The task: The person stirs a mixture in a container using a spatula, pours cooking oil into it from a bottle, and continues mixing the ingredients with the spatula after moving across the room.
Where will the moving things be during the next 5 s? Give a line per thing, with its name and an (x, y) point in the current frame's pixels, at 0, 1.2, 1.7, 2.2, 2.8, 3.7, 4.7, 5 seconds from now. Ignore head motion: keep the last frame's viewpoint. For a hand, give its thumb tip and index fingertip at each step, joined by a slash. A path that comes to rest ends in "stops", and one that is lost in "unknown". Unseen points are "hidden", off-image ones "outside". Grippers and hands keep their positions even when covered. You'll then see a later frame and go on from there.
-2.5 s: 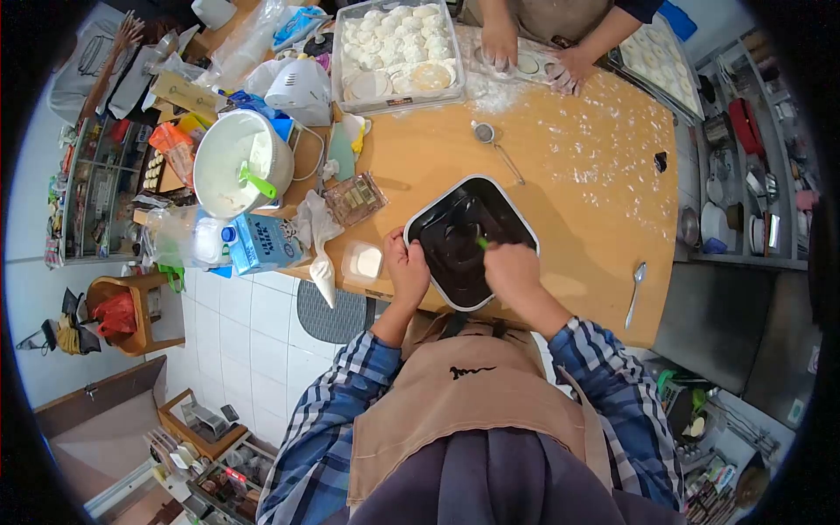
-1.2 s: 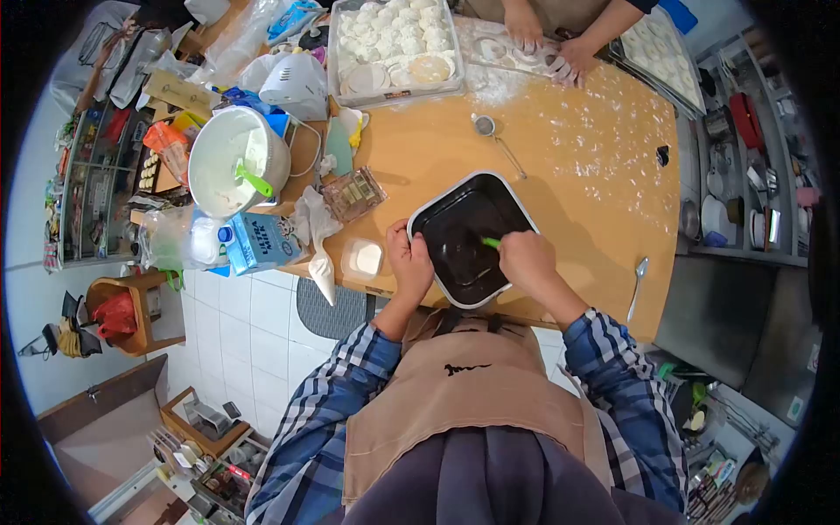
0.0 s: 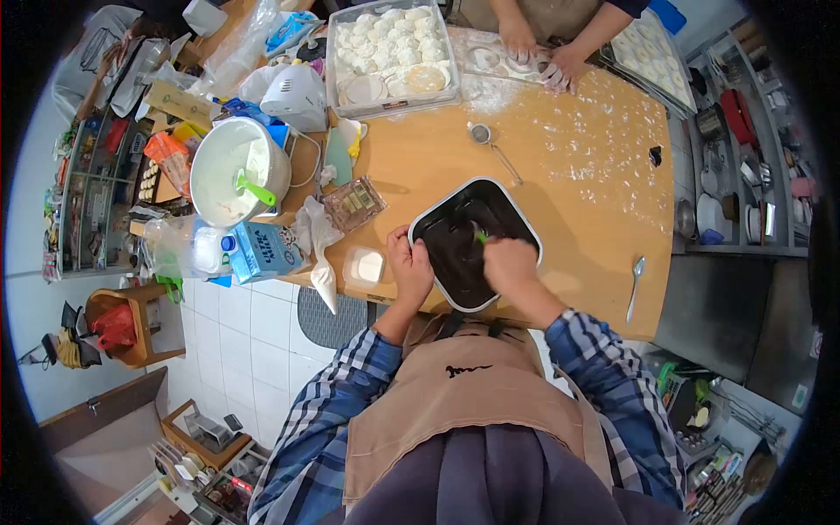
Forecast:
square metal container of dark chocolate mixture: (474, 244) (475, 243) (471, 242) (475, 243) (497, 254) (499, 245) (490, 238) (489, 244)
green-handled spatula coated in chocolate: (479, 235) (470, 265) (508, 244) (485, 238) (520, 214) (509, 260) (464, 256) (495, 212)
left hand: (419, 241)/(422, 235) (419, 242)/(423, 235) (419, 243)/(422, 237) (425, 220)/(410, 230) (449, 245)/(444, 247) (444, 247)/(441, 252) (430, 244)/(440, 220) (430, 244)/(441, 221)
right hand: (493, 256)/(496, 253) (489, 273)/(493, 276) (516, 259)/(519, 258) (499, 257)/(502, 259) (540, 242)/(537, 224) (530, 288)/(530, 283) (475, 277)/(477, 271) (499, 240)/(501, 236)

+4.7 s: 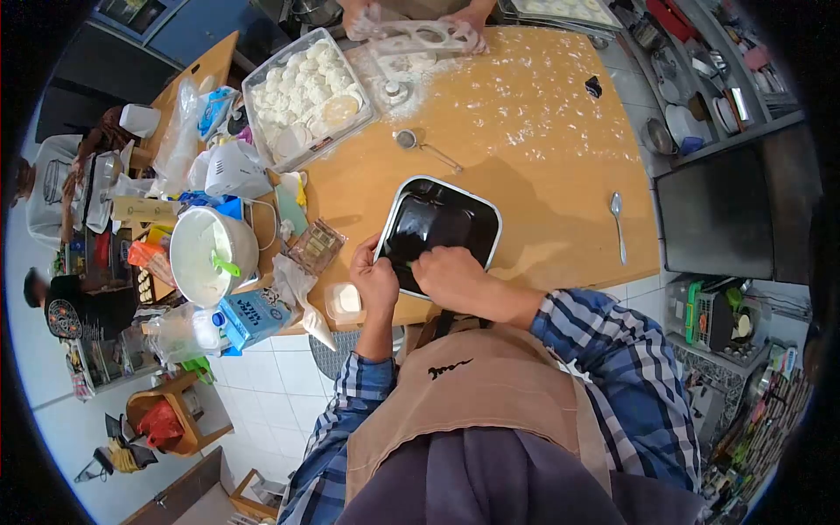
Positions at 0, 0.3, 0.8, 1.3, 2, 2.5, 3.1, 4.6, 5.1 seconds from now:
green-handled spatula coated in chocolate: (411, 264) (426, 212) (434, 227) (441, 241) (455, 209) (449, 255) (464, 212) (478, 247) (456, 282)
left hand: (382, 262)/(383, 238) (382, 262)/(384, 238) (384, 263)/(387, 235) (385, 257)/(389, 233) (391, 257)/(396, 239) (391, 254)/(397, 233) (394, 257)/(401, 235) (396, 272)/(391, 280) (400, 272)/(396, 279)
right hand: (428, 280)/(430, 273) (438, 237)/(441, 232) (428, 261)/(432, 257) (465, 252)/(464, 252) (480, 228)/(474, 222) (476, 260)/(470, 253) (492, 234)/(486, 227) (492, 265)/(494, 267) (476, 289)/(480, 292)

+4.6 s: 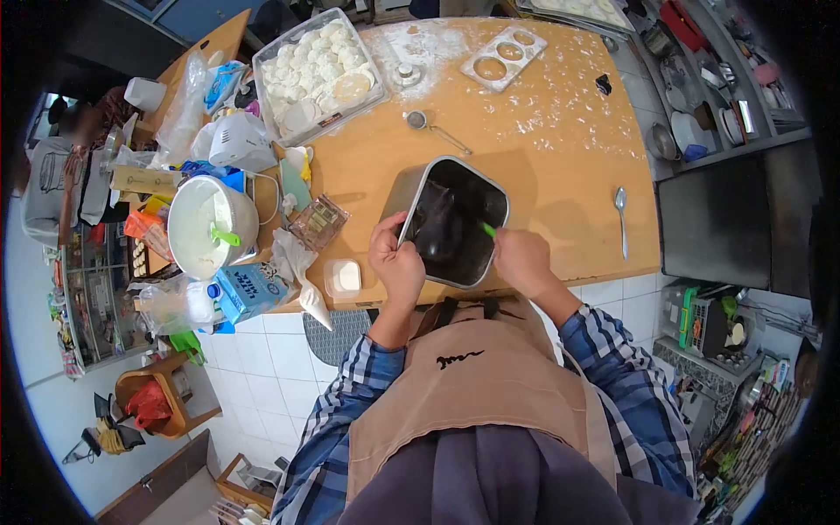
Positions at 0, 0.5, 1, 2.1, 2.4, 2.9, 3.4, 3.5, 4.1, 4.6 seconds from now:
green-handled spatula coated in chocolate: (486, 227) (462, 262) (485, 233) (461, 269) (469, 269) (475, 225) (455, 266) (469, 222) (446, 254) (470, 242)
right hand: (499, 246)/(501, 249) (482, 269)/(486, 273) (491, 248)/(496, 255) (485, 274)/(488, 274) (487, 282)/(493, 283) (490, 251)/(494, 258) (474, 271)/(480, 278) (481, 247)/(485, 255) (472, 262)/(474, 268) (481, 251)/(488, 259)

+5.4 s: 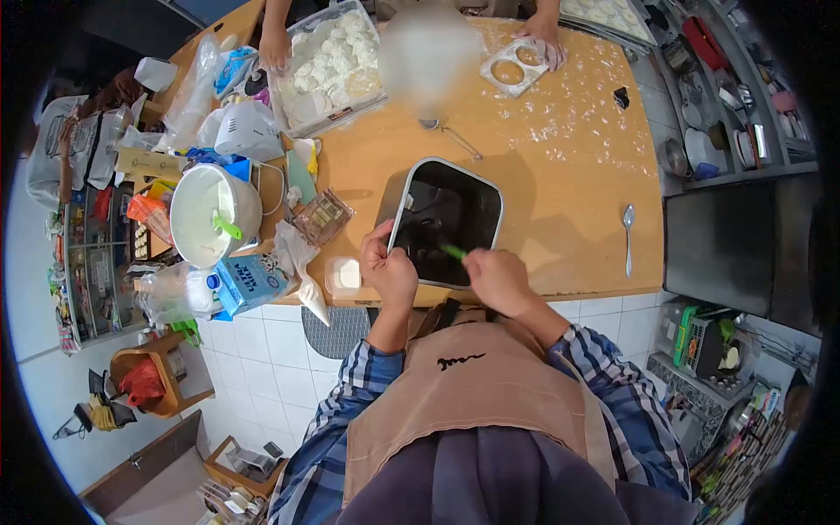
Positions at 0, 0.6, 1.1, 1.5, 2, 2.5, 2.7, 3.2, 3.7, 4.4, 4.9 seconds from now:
green-handled spatula coated in chocolate: (450, 249) (446, 266) (462, 223) (445, 185) (457, 187) (482, 205) (491, 193) (487, 246) (476, 252) (476, 237) (430, 194)
left hand: (394, 252)/(391, 257) (391, 250)/(387, 257) (385, 251)/(383, 257) (392, 247)/(393, 250) (393, 244)/(398, 239) (391, 246)/(392, 225) (391, 246)/(394, 240) (397, 247)/(392, 249) (395, 250)/(391, 252) (386, 249)/(384, 239) (386, 250)/(384, 251)
right hand: (470, 266)/(477, 270) (468, 279)/(471, 281) (478, 242)/(484, 246) (472, 201)/(474, 196) (480, 208)/(485, 201) (504, 214)/(506, 208) (517, 210)/(517, 205) (516, 255)/(522, 256) (500, 271)/(503, 272) (494, 259)/(499, 262) (451, 211)/(453, 212)

